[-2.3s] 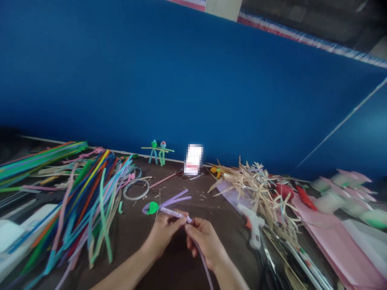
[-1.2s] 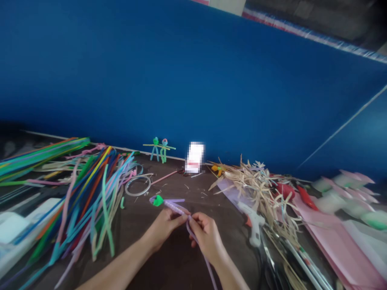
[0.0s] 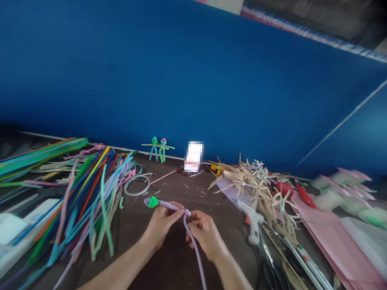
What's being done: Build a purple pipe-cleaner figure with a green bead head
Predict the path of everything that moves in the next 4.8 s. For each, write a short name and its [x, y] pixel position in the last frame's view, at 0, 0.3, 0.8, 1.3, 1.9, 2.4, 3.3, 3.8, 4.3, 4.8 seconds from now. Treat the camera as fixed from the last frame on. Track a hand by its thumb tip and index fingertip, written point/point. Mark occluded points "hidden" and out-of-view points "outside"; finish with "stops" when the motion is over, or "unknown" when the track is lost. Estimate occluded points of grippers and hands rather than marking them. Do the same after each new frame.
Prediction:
purple pipe-cleaner figure with green head: [172, 207] [173, 209] [172, 216] [174, 224] [172, 232] [173, 226] [174, 214] [177, 219] [178, 210] [174, 213]
left hand: [184, 209]/[183, 209] [187, 214]/[184, 213] [185, 217]/[185, 219] [189, 225]/[191, 226] [187, 232]/[189, 231] [186, 228]/[188, 227] [183, 214]/[183, 215] [187, 220]/[187, 222] [188, 219]/[188, 216] [183, 215]/[184, 214]
right hand: [186, 222]/[185, 222] [188, 224]/[190, 219] [187, 223]/[189, 221] [193, 214]/[193, 228] [192, 222]/[194, 231] [192, 219]/[193, 218] [194, 220]/[189, 217] [192, 217]/[192, 224] [190, 219]/[191, 223] [194, 224]/[191, 222]

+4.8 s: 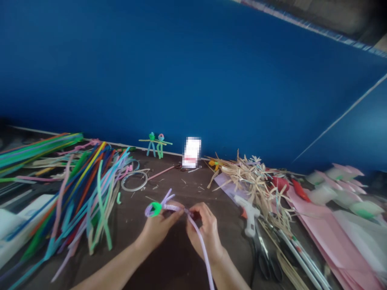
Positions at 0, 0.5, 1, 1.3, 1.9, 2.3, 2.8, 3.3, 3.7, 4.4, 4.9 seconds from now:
purple pipe-cleaner figure with green head: [172, 208] [173, 209] [176, 205] [172, 206] [171, 212] [170, 215] [170, 215] [172, 208] [175, 200] [178, 203] [174, 207]
left hand: [181, 210]/[182, 209] [182, 214]/[183, 216] [184, 211]/[184, 208] [185, 211]/[185, 209] [185, 219]/[186, 217] [187, 223]/[187, 223] [185, 216]/[187, 215] [185, 213]/[186, 212] [182, 208]/[182, 208] [185, 211]/[187, 214] [181, 212]/[183, 212]
right hand: [192, 218]/[188, 216] [189, 218]/[190, 221] [188, 216]/[190, 217] [189, 215]/[187, 216] [190, 214]/[192, 218] [189, 212]/[188, 213] [191, 207]/[189, 217] [187, 213]/[188, 217] [186, 211]/[187, 213] [189, 207]/[191, 208] [185, 217]/[184, 215]

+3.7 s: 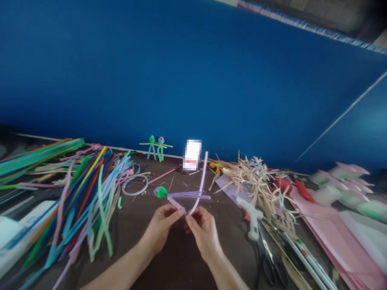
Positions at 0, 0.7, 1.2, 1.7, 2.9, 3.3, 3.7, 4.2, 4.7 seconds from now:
purple pipe-cleaner figure with green head: [176, 204] [179, 207] [174, 211] [174, 208] [175, 211] [174, 212] [175, 215] [174, 217] [173, 220]
left hand: [183, 212]/[183, 212] [186, 215]/[188, 218] [182, 215]/[184, 216] [184, 210]/[184, 215] [184, 212]/[187, 213] [184, 212]/[185, 213] [182, 218]/[187, 218] [186, 219]/[187, 224] [184, 217]/[185, 220]
right hand: [187, 214]/[188, 217] [190, 211]/[192, 211] [186, 221]/[185, 219] [190, 217]/[191, 211] [190, 220]/[190, 213] [188, 216]/[190, 211] [194, 209]/[192, 218] [195, 210]/[194, 215] [191, 220]/[185, 215]

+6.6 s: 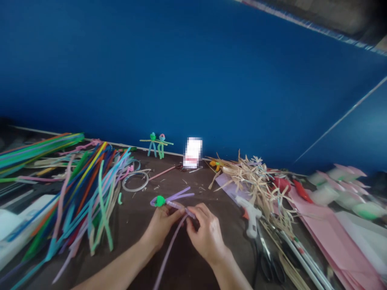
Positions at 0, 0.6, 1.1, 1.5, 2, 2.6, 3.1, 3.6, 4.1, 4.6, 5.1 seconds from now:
purple pipe-cleaner figure with green head: [177, 205] [175, 209] [177, 213] [176, 213] [174, 214] [179, 203] [178, 203] [180, 205] [178, 204] [178, 202] [178, 200]
right hand: [192, 219]/[187, 210] [191, 215]/[190, 214] [194, 208]/[195, 220] [194, 210]/[191, 214] [192, 218]/[184, 210] [190, 211]/[184, 216] [192, 210]/[191, 218] [188, 215]/[191, 221] [188, 217]/[187, 222] [188, 213]/[185, 218] [186, 218]/[183, 224]

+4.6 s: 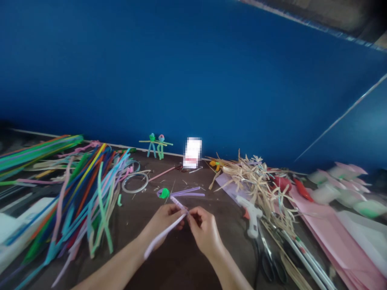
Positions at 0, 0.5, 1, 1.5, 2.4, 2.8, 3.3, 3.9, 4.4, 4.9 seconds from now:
purple pipe-cleaner figure with green head: [178, 203] [178, 201] [180, 203] [183, 207] [186, 214] [188, 213] [186, 212] [190, 221] [187, 213] [187, 217]
left hand: [188, 211]/[188, 213] [186, 209]/[186, 215] [187, 211]/[187, 216] [186, 223]/[193, 208] [181, 216]/[191, 210] [188, 216]/[191, 213] [185, 212]/[187, 211] [191, 223]/[192, 221] [188, 216]/[187, 219] [186, 219]/[184, 222]
right hand: [189, 214]/[186, 219] [186, 219]/[183, 225] [188, 212]/[187, 218] [197, 210]/[199, 213] [199, 210]/[199, 210] [197, 216]/[197, 210] [193, 217]/[194, 223] [199, 215]/[193, 202] [200, 212]/[195, 202] [194, 221]/[189, 211]

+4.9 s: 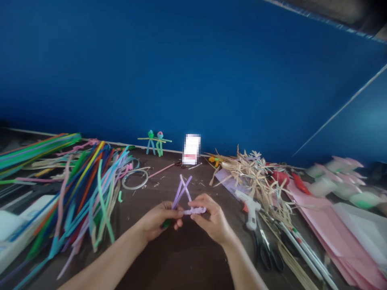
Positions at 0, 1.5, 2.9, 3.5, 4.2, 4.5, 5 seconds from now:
left hand: [185, 213]/[184, 216] [186, 207]/[186, 208] stops
right hand: [193, 215]/[188, 206] [190, 213]/[192, 197] [193, 213]/[191, 200] [191, 213]/[191, 204] [195, 213]/[190, 207] stops

